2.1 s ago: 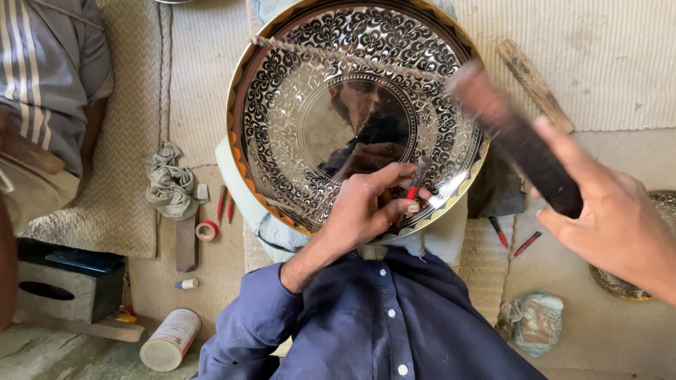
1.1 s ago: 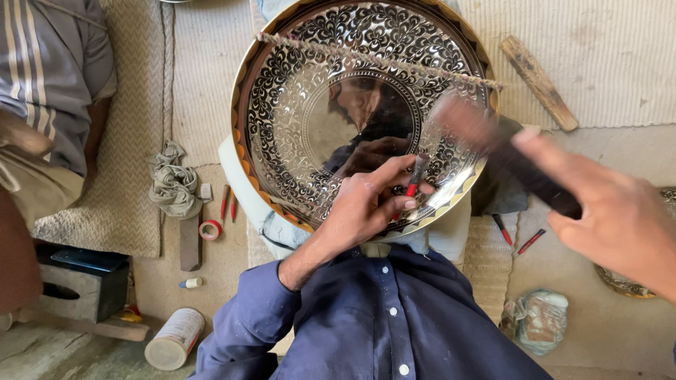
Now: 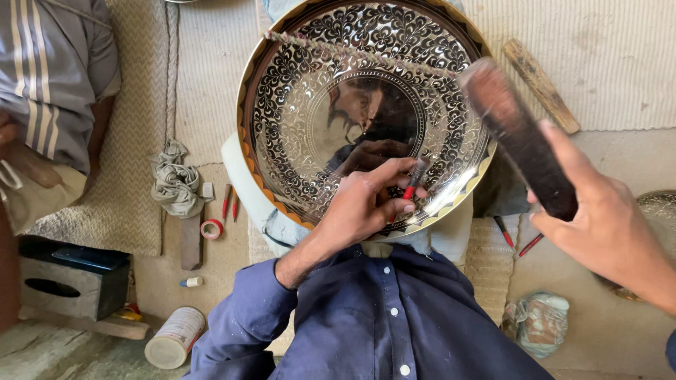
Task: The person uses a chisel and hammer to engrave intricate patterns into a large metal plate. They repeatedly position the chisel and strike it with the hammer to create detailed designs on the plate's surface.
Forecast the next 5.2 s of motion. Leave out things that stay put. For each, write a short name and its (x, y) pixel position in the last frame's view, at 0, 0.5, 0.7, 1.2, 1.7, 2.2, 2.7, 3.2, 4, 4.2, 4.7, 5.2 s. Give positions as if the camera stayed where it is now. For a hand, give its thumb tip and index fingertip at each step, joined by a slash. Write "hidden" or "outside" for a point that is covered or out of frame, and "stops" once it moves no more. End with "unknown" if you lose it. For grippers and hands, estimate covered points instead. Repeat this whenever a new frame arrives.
red-banded metal chisel: (410, 191) (409, 193) (407, 193) (406, 193) (404, 193) (401, 194) (399, 196) (396, 199) (393, 197) (392, 202) stops
dark wooden mallet stick: (523, 146) (508, 160) (528, 162) (524, 168) (514, 177) (480, 189) (476, 191) (478, 195) (510, 191) (484, 195) (496, 203) (498, 196)
left hand: (409, 207)/(417, 162) (405, 208)/(414, 166) (405, 206)/(417, 163) (404, 205)/(417, 162) (401, 207)/(416, 164) (401, 206)/(416, 170) (397, 208)/(413, 166) (393, 208)/(416, 170) (387, 209)/(408, 174) (390, 213)/(409, 179) (389, 214)/(409, 181) (381, 213)/(407, 185)
right hand: (533, 220)/(520, 136) (529, 215)/(526, 132) (520, 226)/(527, 139) (517, 226)/(526, 136) (510, 231)/(524, 136) (506, 230)/(518, 146) (510, 236)/(508, 154) (507, 246)/(496, 164) (494, 244)/(512, 160) (492, 245)/(508, 160) (485, 249)/(506, 166) (476, 250)/(507, 169)

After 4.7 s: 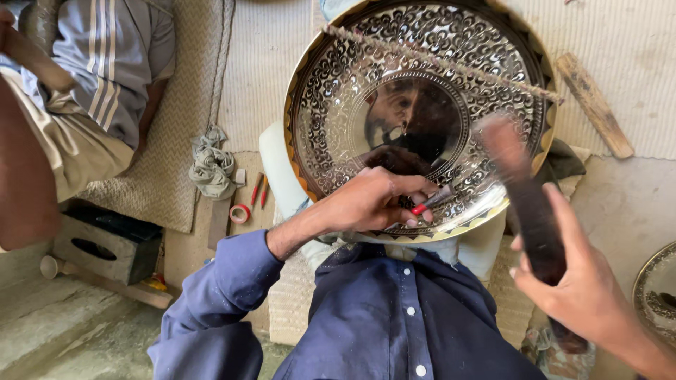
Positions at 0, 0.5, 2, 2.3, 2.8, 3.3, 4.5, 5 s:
red-banded metal chisel: (420, 209) (419, 211) (410, 217) (410, 221) (406, 222) (399, 220) (393, 213) (389, 208)
dark wooden mallet stick: (532, 224) (535, 217) (527, 240) (494, 257) (488, 259) (470, 248) (463, 239) (459, 237)
left hand: (418, 221)/(442, 189) (409, 219)/(440, 193) (402, 236)/(434, 211) (400, 233)/(431, 213) (393, 234)/(425, 219) (389, 233)/(422, 220) (382, 228)/(404, 219) (378, 226)/(396, 218)
right hand: (515, 271)/(547, 187) (505, 270)/(548, 190) (478, 289)/(527, 230) (478, 293)/(533, 233) (477, 292)/(528, 232) (470, 292)/(514, 233) (458, 280)/(504, 219) (453, 280)/(495, 221)

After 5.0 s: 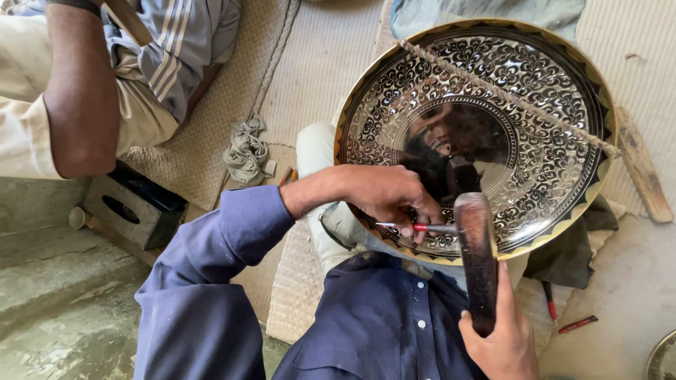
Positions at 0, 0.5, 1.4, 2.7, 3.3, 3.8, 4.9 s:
red-banded metal chisel: (421, 227) (420, 225) (419, 219) (351, 77) (356, 204) (315, 164) (403, 231)
dark wooden mallet stick: (481, 272) (478, 272) (522, 274) (530, 338) outside outside (538, 348)
large engraved metal plate: (475, 141) (475, 141) (475, 141) (466, 157) (465, 159) (450, 167) (446, 158)
left hand: (408, 241)/(427, 238) (408, 239)/(429, 235) (404, 235)/(425, 232) (364, 80)/(340, 92) (360, 208)/(352, 216) (328, 163)/(309, 178) (412, 236)/(419, 218)
right hand: (466, 315)/(520, 265) (467, 319)/(513, 263) (467, 314)/(527, 266) (553, 334)/(547, 294) (646, 141)/(663, 99) (604, 207)/(648, 143) (556, 366)/(542, 319)

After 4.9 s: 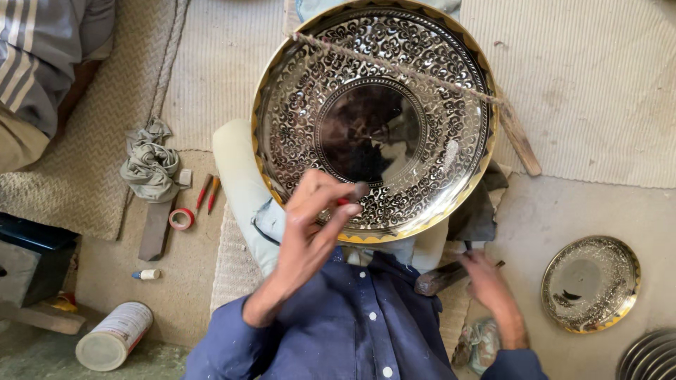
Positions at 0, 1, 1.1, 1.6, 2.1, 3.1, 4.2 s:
red-banded metal chisel: (345, 201) (413, 187) (415, 187) (418, 187) (419, 190) (418, 192) (416, 195)
dark wooden mallet stick: (454, 273) (584, 243) (578, 227) (561, 174) (549, 139) (509, 144) (495, 163)
left hand: (354, 203)/(357, 186) (431, 198)/(416, 154) (431, 197)/(416, 157) (427, 197)/(416, 154) (428, 198)/(416, 157) (424, 202)/(418, 161) (420, 207)/(416, 164)
right hand: (469, 283)/(454, 250) (516, 275)/(541, 245) (515, 275)/(540, 219) (536, 252)/(547, 211) (542, 205)/(574, 156) (566, 202)/(524, 131) (557, 208)/(513, 141)

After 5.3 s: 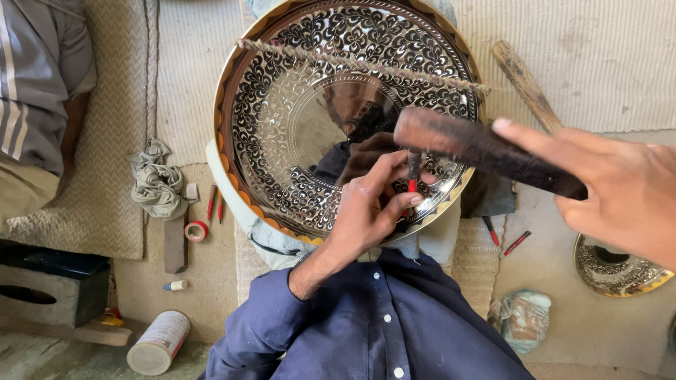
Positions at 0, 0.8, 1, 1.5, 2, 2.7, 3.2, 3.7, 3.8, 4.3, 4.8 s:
red-banded metal chisel: (412, 185) (411, 184) (409, 184) (409, 185) (409, 189) (407, 188) (404, 189) (404, 191) (404, 193) stops
dark wooden mallet stick: (493, 153) (510, 127) (505, 132) (496, 149) (490, 163) (494, 156) (505, 142) (507, 143) (485, 171) (493, 161) (511, 150)
left hand: (414, 195)/(406, 153) (414, 198)/(407, 154) (411, 195)/(410, 153) (409, 197)/(411, 156) (411, 198)/(410, 157) (409, 199)/(414, 160) (408, 200)/(414, 159) (403, 204)/(412, 169) (406, 203)/(411, 170) (402, 206)/(409, 168) (396, 208)/(403, 173)
right hand: (567, 193)/(508, 120) (559, 197)/(522, 115) (549, 202)/(512, 119) (553, 196)/(522, 114) (553, 204)/(507, 133) (542, 201)/(514, 126) (538, 204)/(519, 124) (532, 206)/(516, 122) (543, 212)/(505, 142) (531, 210)/(515, 130) (517, 214)/(513, 128)

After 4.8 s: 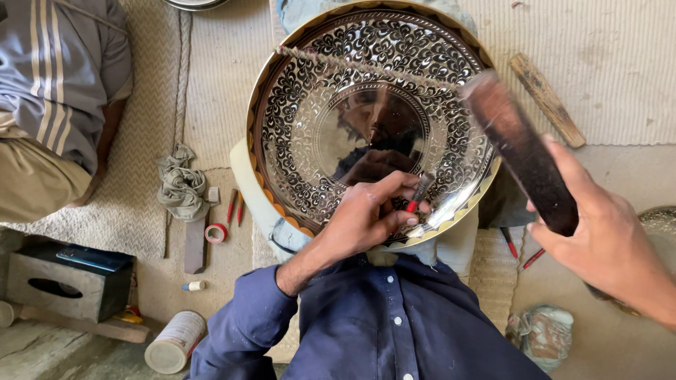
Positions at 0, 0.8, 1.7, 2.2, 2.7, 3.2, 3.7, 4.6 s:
red-banded metal chisel: (413, 205) (407, 207) (406, 209) (404, 212) (402, 214) (398, 215) stops
dark wooden mallet stick: (528, 164) (482, 195) (485, 193) (476, 205) (480, 207) (481, 207) (501, 212) (477, 221)
left hand: (409, 219)/(417, 184) (406, 216)/(417, 181) (403, 220)/(420, 185) (403, 220)/(423, 185) (397, 222)/(415, 193) (391, 220)/(415, 192) (391, 221)/(414, 192) (386, 221)/(409, 195)
right hand: (534, 229)/(529, 142) (527, 237)/(512, 159) (513, 248)/(524, 159) (515, 249)/(519, 170) (515, 259)/(504, 180) (506, 261)/(507, 176) (499, 265)/(519, 182) (490, 266)/(500, 188)

